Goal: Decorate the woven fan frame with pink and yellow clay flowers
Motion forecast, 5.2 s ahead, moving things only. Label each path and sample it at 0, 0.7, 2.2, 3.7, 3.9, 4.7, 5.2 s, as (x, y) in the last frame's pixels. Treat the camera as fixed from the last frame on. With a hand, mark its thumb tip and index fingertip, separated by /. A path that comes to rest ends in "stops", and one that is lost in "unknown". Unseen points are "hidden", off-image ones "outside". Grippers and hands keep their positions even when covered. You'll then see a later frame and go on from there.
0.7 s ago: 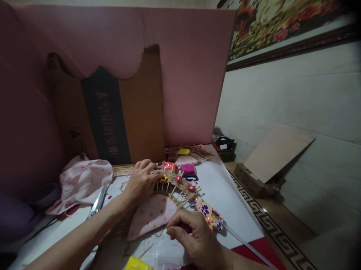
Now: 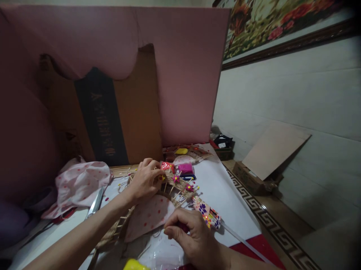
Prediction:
left hand: (162, 179)/(167, 175) (164, 178)/(166, 176) (154, 182)/(159, 183) unknown
right hand: (166, 229)/(165, 233) (165, 228)/(165, 232) (166, 233)/(169, 234) (167, 218)/(173, 233) stops

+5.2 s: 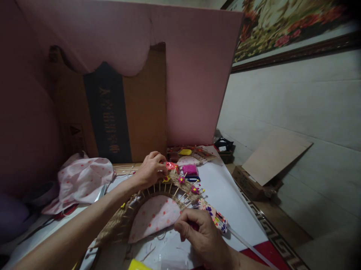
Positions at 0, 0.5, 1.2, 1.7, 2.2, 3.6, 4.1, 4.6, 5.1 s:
left hand: (166, 175)/(167, 177) (162, 175)/(167, 177) (159, 176)/(167, 176) (157, 179)/(167, 177) (171, 227)/(186, 218) (162, 179)/(165, 182) (166, 179)/(166, 182) (162, 179)/(164, 180) (159, 188)/(165, 182)
right hand: (175, 221)/(180, 237) (175, 222)/(180, 239) (175, 222)/(180, 238) (176, 221)/(180, 236) (181, 210)/(182, 226) (180, 223)/(176, 242) (179, 230)/(175, 246) (179, 230)/(176, 246) (178, 231)/(181, 252)

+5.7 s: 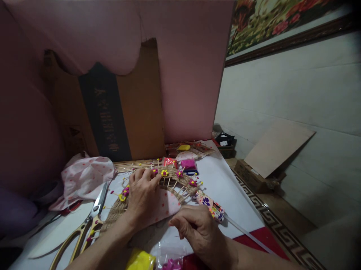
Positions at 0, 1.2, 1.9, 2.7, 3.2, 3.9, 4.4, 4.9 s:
left hand: (157, 182)/(163, 176) (162, 172)/(162, 174) (161, 174)/(161, 177) (159, 175)/(161, 178) (160, 175)/(161, 178) (157, 171)/(159, 172) (164, 204)/(162, 214) (150, 203)/(143, 225)
right hand: (174, 218)/(176, 238) (173, 219)/(178, 239) (173, 219)/(178, 240) (174, 218)/(178, 239) (177, 210)/(176, 230) (176, 210)/(175, 229) (182, 193)/(173, 200) (176, 204)/(174, 207)

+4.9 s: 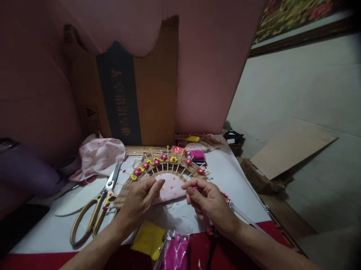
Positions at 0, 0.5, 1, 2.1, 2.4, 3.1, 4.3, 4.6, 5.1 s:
yellow clay packet: (149, 239) (152, 241) (164, 223) (165, 213) (164, 219) stops
small pink clay lump: (195, 189) hidden hidden (194, 209) hidden hidden hidden hidden (194, 212)
left hand: (162, 182)/(154, 200) (156, 243)/(168, 229) (174, 221)/(171, 215) (180, 218)/(179, 214) (178, 216)/(181, 205) (179, 217)/(181, 208) (179, 217)/(182, 206) (178, 216)/(181, 204) (179, 216)/(181, 202)
right hand: (187, 185)/(184, 189) (187, 193)/(180, 193) (179, 208)/(177, 219) (177, 211)/(181, 217) (180, 205)/(180, 211) (179, 204)/(182, 217) (182, 210)/(180, 217) (181, 210)/(180, 216) (179, 212)/(184, 219)

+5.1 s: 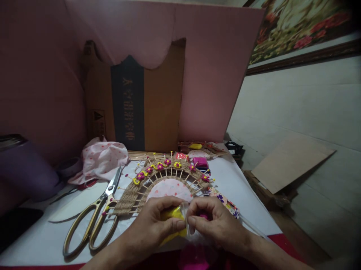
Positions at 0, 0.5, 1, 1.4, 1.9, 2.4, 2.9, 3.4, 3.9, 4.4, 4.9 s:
yellow clay packet: (175, 224) (179, 200) (177, 208) (173, 207) (174, 215) (174, 214) stops
left hand: (187, 220)/(188, 206) (188, 216)/(181, 233) (181, 218)/(175, 235) (182, 214)/(178, 230) (187, 220)/(178, 216) (185, 216)/(178, 213) (187, 213)/(177, 209) (186, 211)/(177, 209) (187, 212)/(177, 210) (187, 216)/(179, 212) (184, 211)/(178, 210)
right hand: (187, 217)/(192, 225) (191, 220)/(187, 226) (196, 215)/(192, 218) (190, 212)/(178, 210) (186, 214)/(183, 218) (187, 214)/(190, 219) (190, 204)/(188, 207) (198, 194)/(196, 197) (193, 206)/(185, 207) (190, 210)/(188, 215) (195, 193)/(192, 191)

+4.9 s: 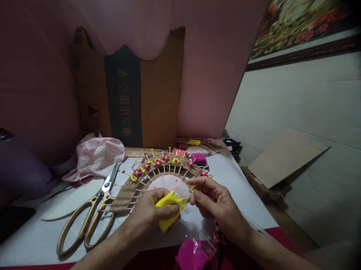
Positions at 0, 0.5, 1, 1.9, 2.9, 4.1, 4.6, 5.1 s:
yellow clay packet: (171, 208) (169, 207) (168, 206) (167, 234) (166, 240) (166, 240) (171, 216) (174, 213)
small pink clay lump: hidden hidden hidden (200, 194) (186, 204) hidden hidden hidden
small yellow clay piece: (191, 189) (197, 193) (193, 194) (193, 194) (180, 203) hidden hidden hidden
left hand: (182, 207)/(177, 206) (181, 204)/(175, 204) (180, 202)/(173, 203) (182, 228)/(172, 225) (184, 204)/(180, 215) (174, 204)/(177, 206) (171, 230)/(172, 214) (171, 221)/(172, 214)
right hand: (194, 189)/(190, 187) (196, 184)/(192, 193) (194, 187)/(193, 194) (193, 196)/(188, 182) (188, 204)/(184, 201) (187, 209)/(185, 216) (188, 203)/(187, 208) (194, 213)/(185, 213)

